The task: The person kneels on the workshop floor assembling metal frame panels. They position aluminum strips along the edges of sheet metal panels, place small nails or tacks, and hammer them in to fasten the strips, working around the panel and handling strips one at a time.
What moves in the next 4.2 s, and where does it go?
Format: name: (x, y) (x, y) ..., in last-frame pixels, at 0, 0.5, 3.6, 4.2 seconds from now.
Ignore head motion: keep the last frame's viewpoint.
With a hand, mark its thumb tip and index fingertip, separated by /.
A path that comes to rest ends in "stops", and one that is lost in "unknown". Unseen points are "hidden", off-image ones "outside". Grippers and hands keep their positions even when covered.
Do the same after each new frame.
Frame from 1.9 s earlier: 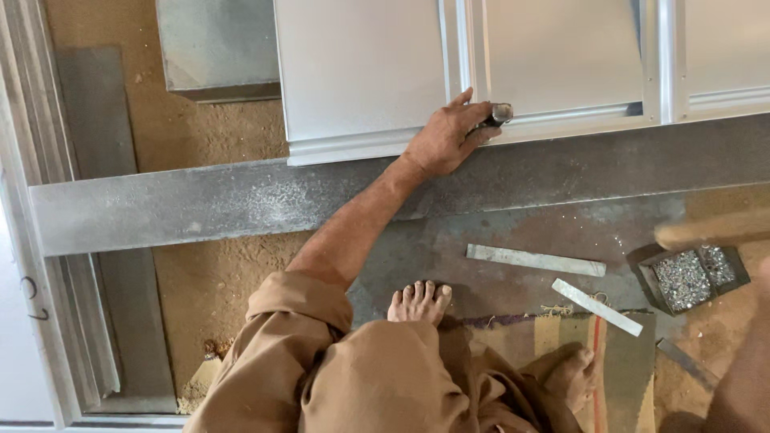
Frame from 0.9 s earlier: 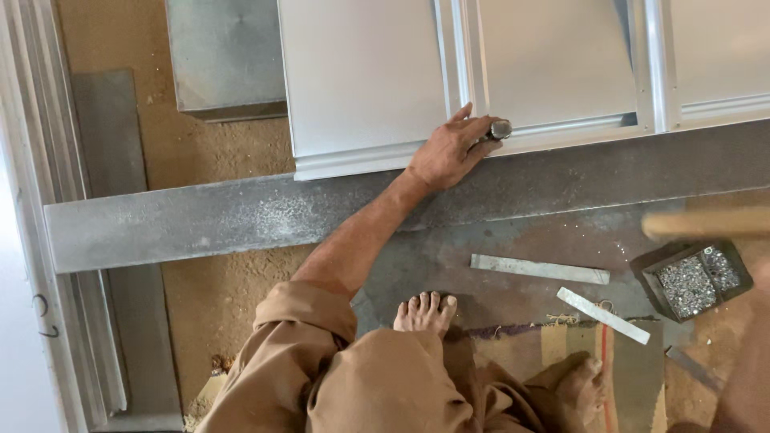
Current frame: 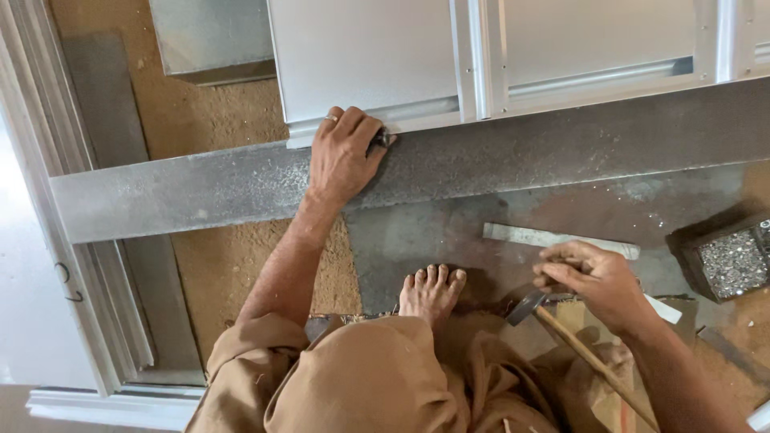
short steel punch: (381, 138) (371, 134) (324, 109) (326, 119)
sheet metal panel with ribbed strips: (565, 51) (542, 64) outside outside
left hand: (394, 141)/(378, 129) (377, 143)/(363, 127) (330, 94)/(313, 80) (327, 113)/(314, 93)
right hand: (555, 266)/(546, 261) (496, 211)/(494, 218) unknown

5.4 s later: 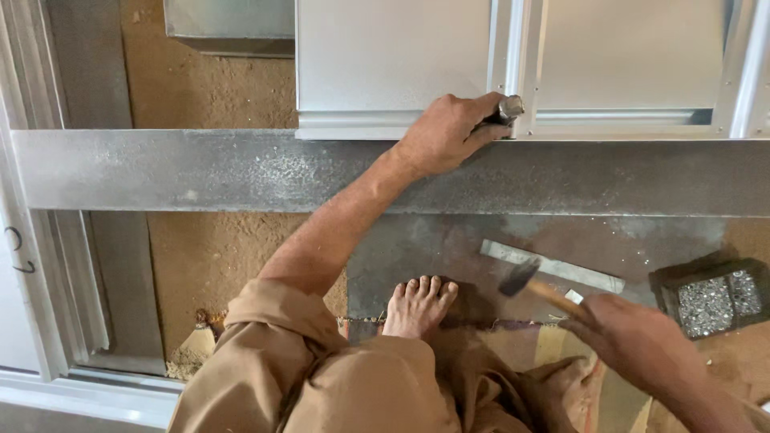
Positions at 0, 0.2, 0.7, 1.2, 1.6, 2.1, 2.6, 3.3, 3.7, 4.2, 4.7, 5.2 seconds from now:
wooden-handled hammer: (556, 298) (664, 192) (584, 172) (574, 168) outside (559, 364) (559, 364) (559, 364) (559, 364) (559, 364) (561, 356) (616, 282)
short steel punch: (505, 112) (502, 108) (499, 118) (497, 116) (500, 114) (584, 149) (436, 238) (476, 271) (506, 297) (613, 283) (541, 232) (511, 211)
sheet metal panel with ribbed strips: (602, 63) (602, 63) (602, 63) (602, 63) (602, 63) outside (586, 28) (480, 209) (584, 380) (758, 310) (496, 252) (488, 256)
left hand: (503, 129)/(496, 111) (501, 128)/(497, 109) (500, 126)/(497, 108) (500, 130)/(497, 105) (499, 128)/(492, 108) (573, 137)/(575, 124) (431, 219)/(431, 218) (460, 253)/(491, 239) (475, 286)/(535, 272) (559, 308)/(637, 292) (464, 282)/(491, 271) (467, 281)/(492, 270)
right hand: (575, 324)/(600, 323) (656, 254)/(680, 278) (597, 199)/(626, 224) (591, 197)/(606, 222) (659, 216)/(652, 218) (595, 334)/(602, 344) (685, 300)/(697, 306) outside (591, 268)/(584, 265) (578, 143)/(576, 139) (558, 379)/(580, 373) (616, 319)/(625, 334)

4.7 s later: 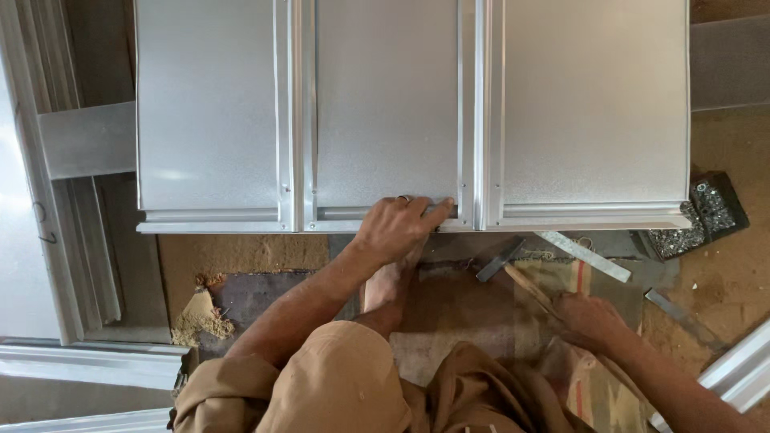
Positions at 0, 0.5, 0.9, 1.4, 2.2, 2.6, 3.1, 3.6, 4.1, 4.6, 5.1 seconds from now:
wooden-handled hammer: (541, 297) (557, 187) (551, 115) (710, 60) (615, 65) (558, 150) (530, 303) (539, 295) (539, 295) (539, 295) (519, 304)
short steel punch: (440, 103) (442, 124) (444, 134) (489, 74) (474, 61) (452, 48) (423, 97) (377, 177) (364, 131) (403, 235) (407, 236)
sheet metal panel with ribbed strips: (391, 108) (386, 114) (385, 101) (385, 101) (385, 101) (385, 101) (385, 116) (353, 101) (365, 64) (377, 125) (392, 119)
left hand: (423, 213)/(445, 197) (427, 214)/(448, 198) (457, 120)/(456, 133) (498, 84)/(498, 71) (484, 60)/(483, 49) (462, 47)/(461, 44) (399, 214)/(412, 199) (369, 182)/(379, 155) (341, 134)/(368, 94) (391, 211)/(422, 198) (392, 226)/(415, 209)
right hand: (541, 320)/(564, 315) (564, 225)/(579, 242) (553, 151)/(567, 165) (649, 133)/(641, 147) (620, 129)/(621, 156) (564, 190)/(582, 205) (555, 308)/(550, 297) (496, 202)/(493, 208) (484, 61)/(482, 57) (542, 263)/(551, 247) (550, 315)/(563, 303)

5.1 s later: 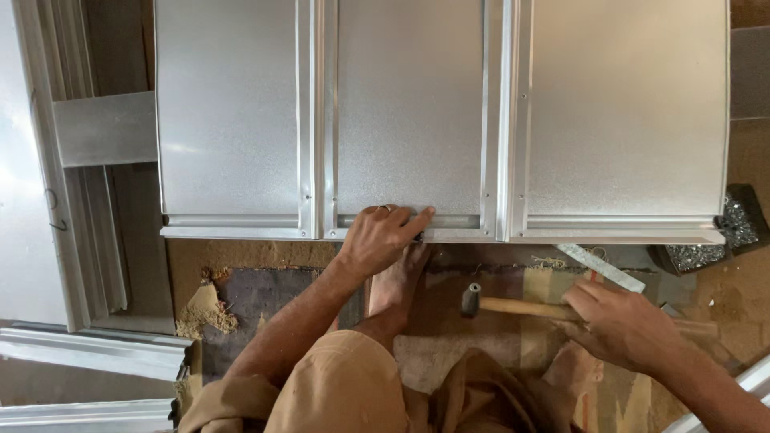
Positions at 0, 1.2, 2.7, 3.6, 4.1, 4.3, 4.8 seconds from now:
wooden-handled hammer: (532, 309) (768, 120) (552, 162) (512, 320) stops
short steel punch: (419, 236) (492, 85) (498, 84) hidden hidden (310, 225) hidden
sheet metal panel with ribbed strips: (411, 114) (394, 93) (394, 93) (401, 108) (406, 150) (361, 143) (393, 145)
left hand: (404, 225)/(428, 208) (497, 98)/(495, 83) (502, 86)/(499, 68) (296, 223)/(318, 175) (346, 221)/(363, 211) (293, 190)/(305, 188) (322, 223)/(333, 222)
right hand: (563, 322)/(577, 310) (664, 155)/(657, 173) (569, 211)/(586, 237) (513, 276)/(505, 270) (457, 281)/(463, 281) (408, 193)/(411, 181) (438, 195)/(445, 187)

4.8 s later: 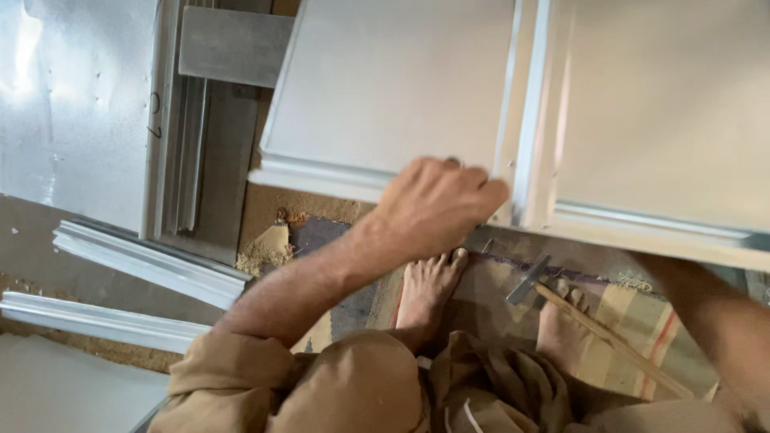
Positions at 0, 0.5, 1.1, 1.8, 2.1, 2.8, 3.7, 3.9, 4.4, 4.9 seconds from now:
wooden-handled hammer: (592, 326) (562, 313) (598, 118) (713, 103) outside (552, 333) (540, 276) (540, 276) (567, 314) (586, 162)
short steel punch: hidden hidden (473, 77) (528, 98) (482, 68) hidden (605, 151) (611, 151) hidden hidden
sheet metal panel with ribbed strips: (614, 114) (612, 136) (616, 111) (616, 111) (616, 111) (616, 118) (343, 52) (340, 53) (605, 128) (608, 117)
left hand: (470, 183)/(479, 186) (453, 215)/(456, 215) (477, 70)/(480, 67) (533, 107)/(530, 87) (493, 69)/(496, 68) (468, 229)/(461, 208) (558, 58)/(595, 53) (543, 73)/(575, 72) (452, 221)/(453, 225) (454, 228)/(455, 226)
right hand: (558, 187)/(561, 181) (593, 328)/(600, 325) (605, 163)/(634, 183) (658, 170)/(675, 191) (746, 166)/(725, 196) (581, 341)/(587, 346) (505, 96)/(499, 86) (504, 110)/(500, 97) (598, 338)/(609, 332) (597, 209)/(609, 210)

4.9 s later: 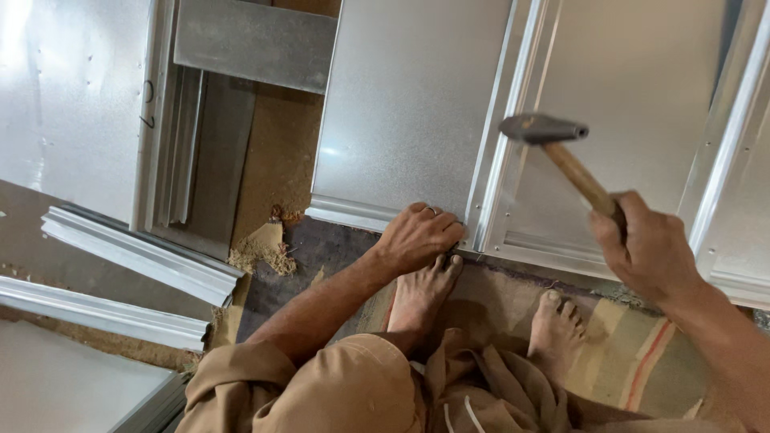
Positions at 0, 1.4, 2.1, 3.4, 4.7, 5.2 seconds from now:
wooden-handled hammer: (582, 180) (530, 159) (592, 373) (592, 373) (752, 233) outside
short steel punch: hidden (458, 76) (375, 232) outside (577, 136) (658, 66)
sheet metal panel with ribbed strips: (608, 132) (612, 110) (561, 111) outside (509, 135) (509, 135)
left hand: (449, 234)/(449, 232) (465, 83)/(468, 69) (389, 240)/(371, 228) outside (602, 121)/(594, 135) (673, 78)/(669, 68)
right hand: (591, 223)/(602, 224) (559, 204)/(574, 211) (588, 335)/(578, 330) (737, 99)/(743, 80) (706, 282)/(712, 278) (744, 206)/(744, 209)

